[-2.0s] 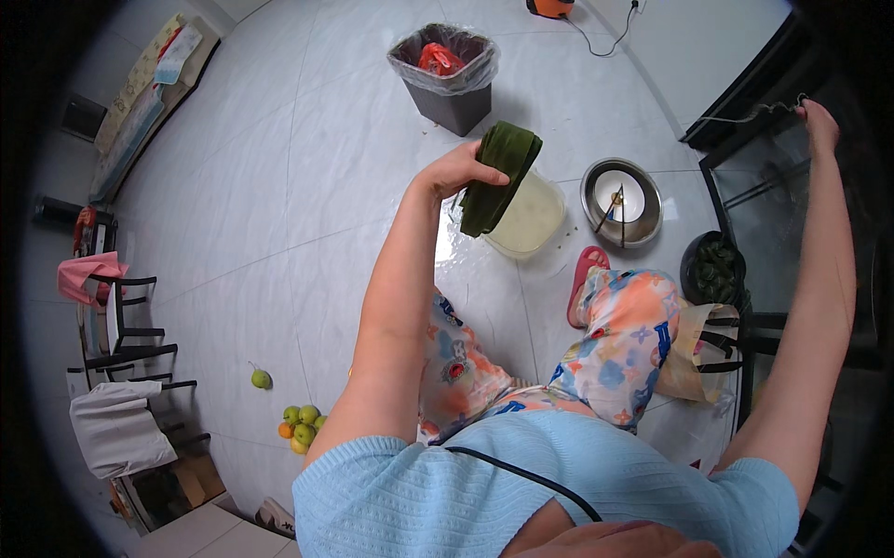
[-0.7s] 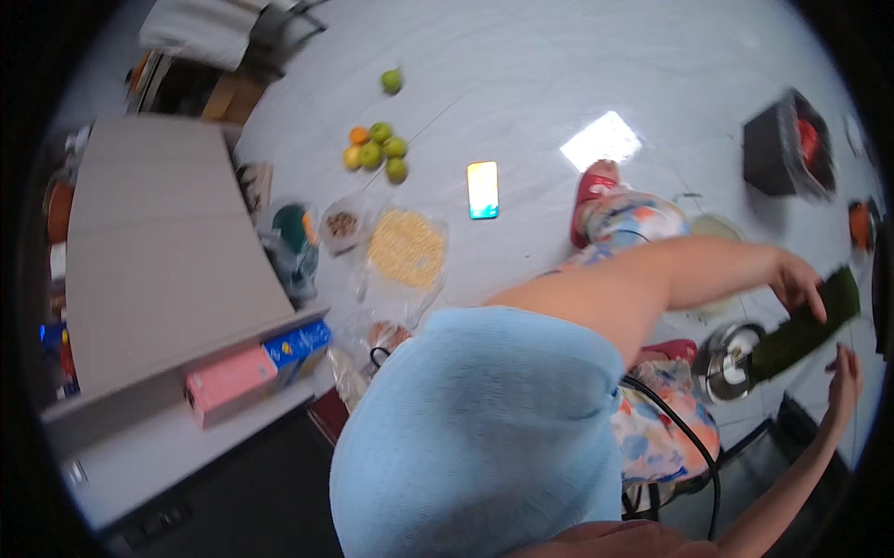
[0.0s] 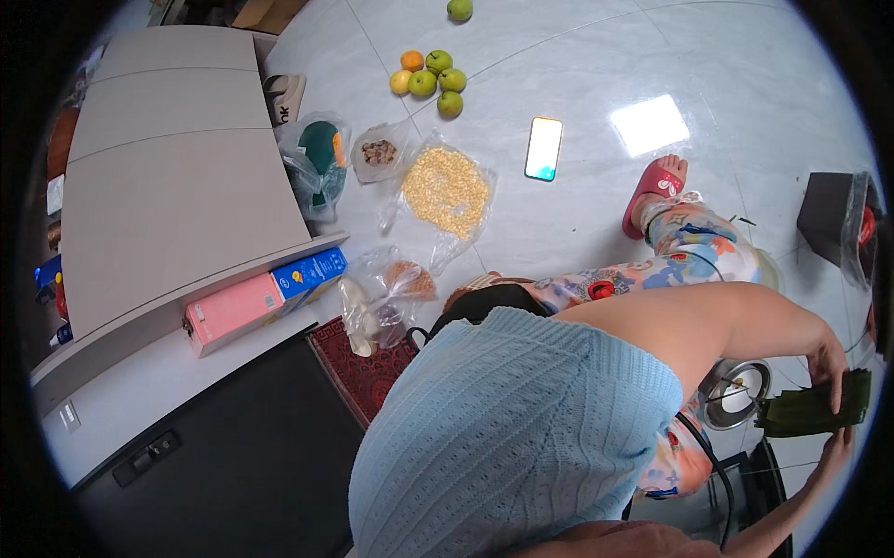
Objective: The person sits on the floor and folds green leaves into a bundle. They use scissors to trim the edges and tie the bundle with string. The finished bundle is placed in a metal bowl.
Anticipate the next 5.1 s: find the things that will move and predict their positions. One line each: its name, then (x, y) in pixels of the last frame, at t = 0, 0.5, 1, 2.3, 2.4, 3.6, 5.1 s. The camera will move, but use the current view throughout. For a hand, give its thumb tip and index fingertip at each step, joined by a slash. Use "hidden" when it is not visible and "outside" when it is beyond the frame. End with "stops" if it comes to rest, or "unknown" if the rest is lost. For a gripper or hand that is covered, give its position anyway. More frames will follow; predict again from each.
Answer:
bundle of green leaves: (816, 407) (814, 402) (819, 381) (820, 347) (820, 347) (798, 378) (778, 353)
thin white string: hidden hidden hidden (766, 503) (764, 505) (856, 396) (771, 385)
left hand: (836, 408)/(843, 411) (837, 410)/(844, 417) (837, 389)/(845, 389) (828, 364)/(836, 337) (828, 363)/(835, 332) (786, 390)/(805, 384) (758, 382)/(771, 383)
right hand: (844, 424)/(848, 416) (848, 437)/(851, 430) (808, 515)/(805, 515) (734, 553)/(734, 548) (733, 552)/(733, 548) unknown

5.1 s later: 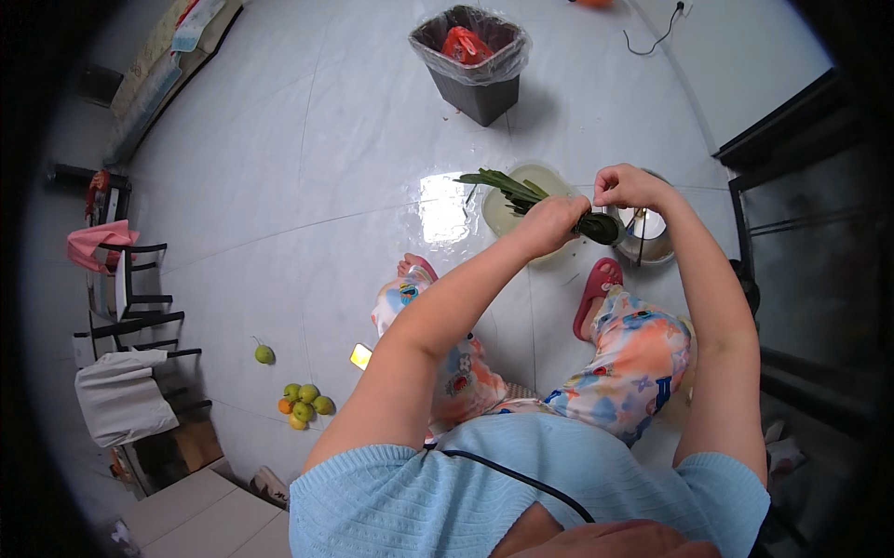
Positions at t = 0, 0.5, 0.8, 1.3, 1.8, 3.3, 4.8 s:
bundle of green leaves: (548, 206) (569, 182) (566, 178) (560, 155) (543, 160) (572, 158) (622, 223)
thin white string: (592, 208) (598, 211) (573, 214) (548, 171) (542, 203) (566, 212) (633, 205)
left hand: (580, 231)/(582, 213) (585, 214)/(596, 203) (541, 175)/(553, 157) (524, 164)/(528, 169) (535, 171)/(537, 175) (560, 204)/(561, 173) (617, 216)/(621, 213)
right hand: (598, 205)/(600, 200) (599, 190)/(576, 198) (588, 207)/(571, 194) (578, 195)/(568, 185) (553, 208)/(554, 194) (593, 184)/(592, 188) (621, 238)/(628, 235)

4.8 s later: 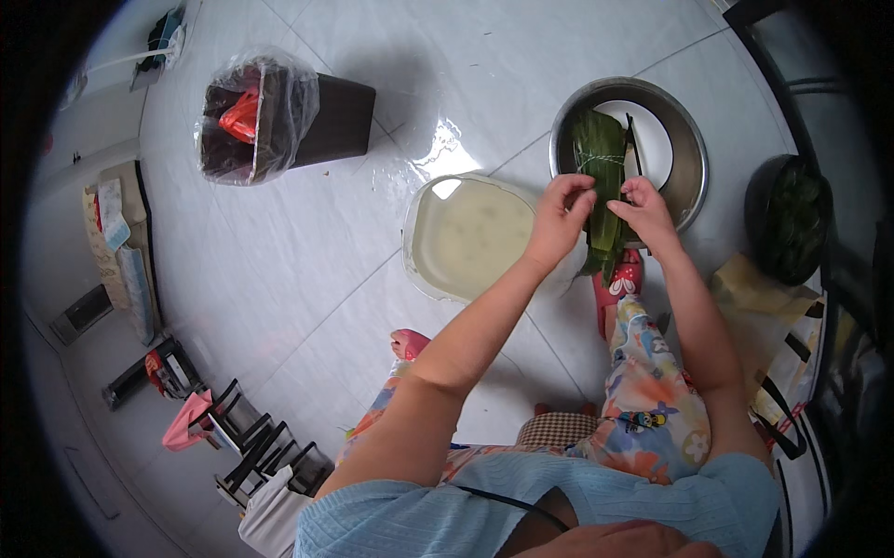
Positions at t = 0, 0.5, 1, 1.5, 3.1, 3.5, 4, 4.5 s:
bundle of green leaves: (602, 184) (611, 197) (621, 207) stops
thin white string: (602, 159) (626, 165) (628, 170) (643, 189) (636, 177) (638, 182) (640, 183) (629, 158)
black-handled scissors: hidden (665, 326) (665, 326) (665, 326) (676, 294) (660, 242) (660, 235) (689, 263)
left hand: (585, 194)/(589, 183) (600, 176)/(606, 157) (630, 182)/(627, 179) (628, 184)/(628, 182) (629, 180)/(627, 180) (631, 187)/(629, 185) (635, 189)/(631, 187) (625, 167)/(623, 169)
right hand: (612, 203)/(620, 190) (638, 190)/(639, 192) (635, 172)/(633, 174) (677, 289)/(680, 287) (659, 324)/(675, 297) (642, 273)/(652, 248) (639, 261)/(655, 238) (674, 275)/(693, 268)

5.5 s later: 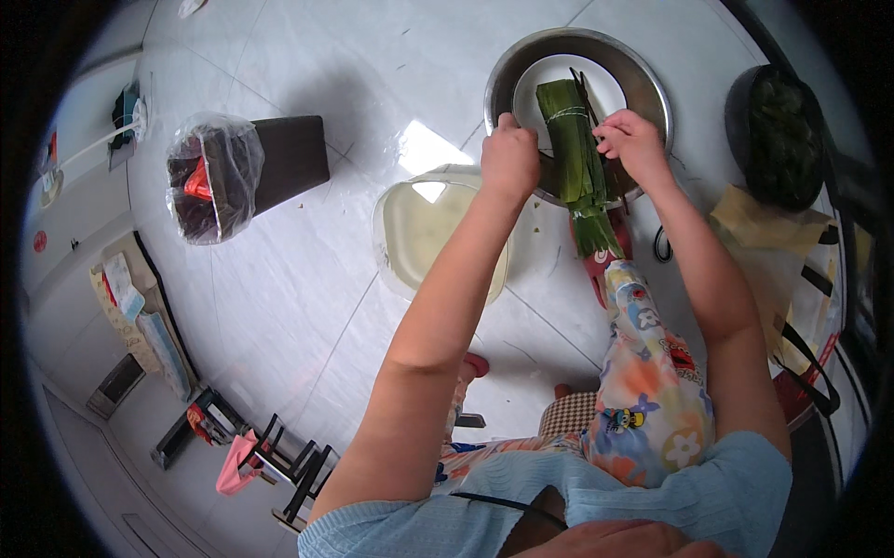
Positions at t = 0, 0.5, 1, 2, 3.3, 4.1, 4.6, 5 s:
bundle of green leaves: (577, 160) (577, 160) (577, 160) (576, 168) (597, 155) (596, 169) stops
left hand: (529, 146)/(531, 145) (556, 125)/(554, 121) (566, 122)/(563, 109) (552, 156)/(577, 149) (562, 137)/(558, 129) (573, 106)/(569, 98) (571, 117)/(568, 119) (575, 118)/(578, 119)
right hand: (600, 127)/(599, 127) (593, 114)/(592, 115) (584, 119)/(583, 118) (596, 78)/(589, 80) (609, 89)/(603, 89) (583, 109)/(573, 106) (586, 118)/(585, 114) (587, 113)/(590, 106)

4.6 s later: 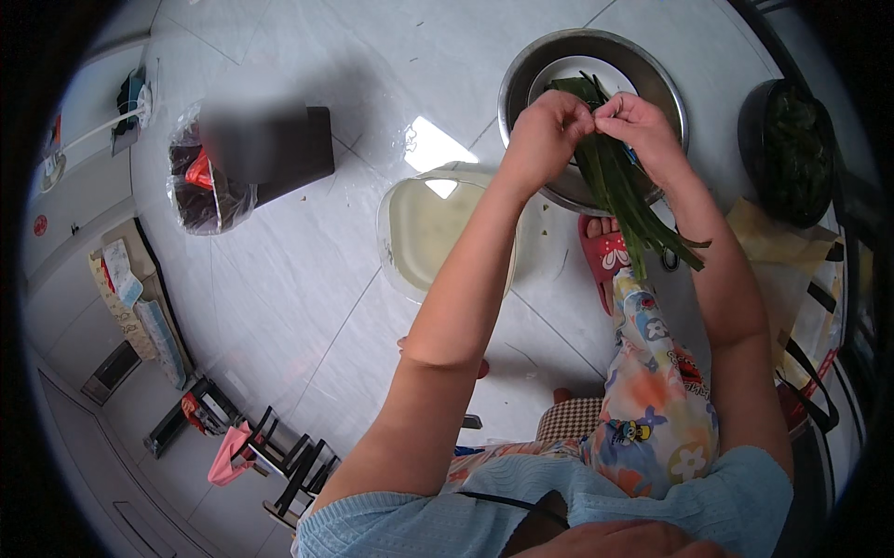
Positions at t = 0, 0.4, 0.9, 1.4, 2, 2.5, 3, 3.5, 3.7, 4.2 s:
left hand: (585, 120)/(582, 123) (588, 121)/(591, 122) (537, 144)/(534, 141) (562, 128)/(564, 137) (584, 105)/(590, 105) (581, 128)/(576, 106) (578, 133)/(578, 130) (577, 122)/(575, 125) stops
right hand: (599, 122)/(598, 118) (600, 117)/(604, 110) (637, 130)/(639, 127) (609, 97)/(605, 103) (574, 126)/(569, 122) (579, 119)/(573, 116) (594, 126)/(589, 120) (586, 125)/(581, 118) (586, 123)/(584, 119) (578, 117)/(583, 118)

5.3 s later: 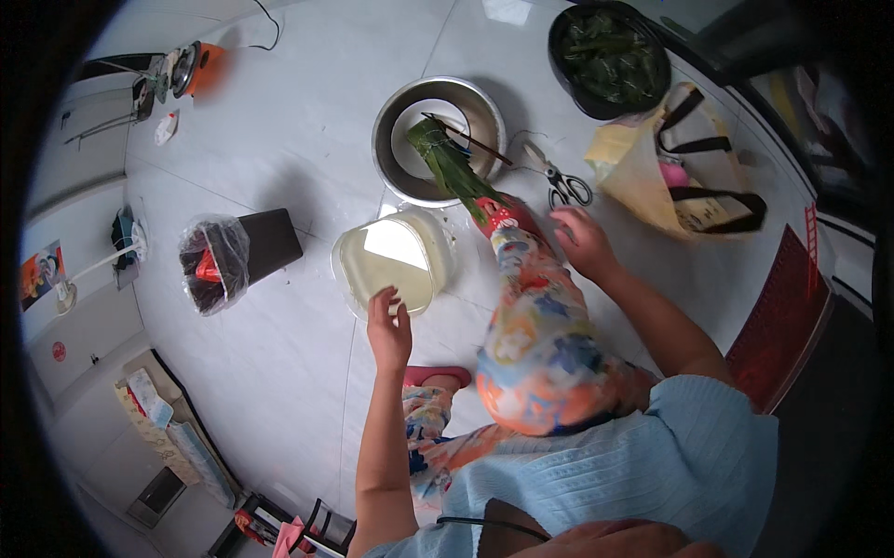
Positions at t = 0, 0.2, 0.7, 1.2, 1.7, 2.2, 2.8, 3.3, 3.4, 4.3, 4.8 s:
yellow tote bag with black handles: (673, 165) (673, 165) (673, 165) (668, 158) (673, 161) (671, 157) (671, 157) (671, 157) (673, 158) (656, 174) (676, 166)
left hand: (397, 306)/(391, 289) (395, 358)/(388, 343) (394, 399)/(384, 388) (401, 409)/(389, 398) (410, 404)/(398, 392) (399, 413)/(383, 405) (455, 389)/(463, 386) (661, 206)/(677, 154) (652, 207)/(669, 174) (648, 240)/(658, 233) (640, 232)/(657, 222)
right hand: (559, 230)/(554, 213) (619, 259)/(619, 248) (736, 198)/(742, 192) (696, 208)/(698, 196) (701, 243)/(702, 240) (672, 299)/(677, 296) (738, 262)/(738, 251) (750, 251)/(752, 241) (754, 241)/(756, 230) (585, 186)/(583, 181) (596, 163)/(593, 151)

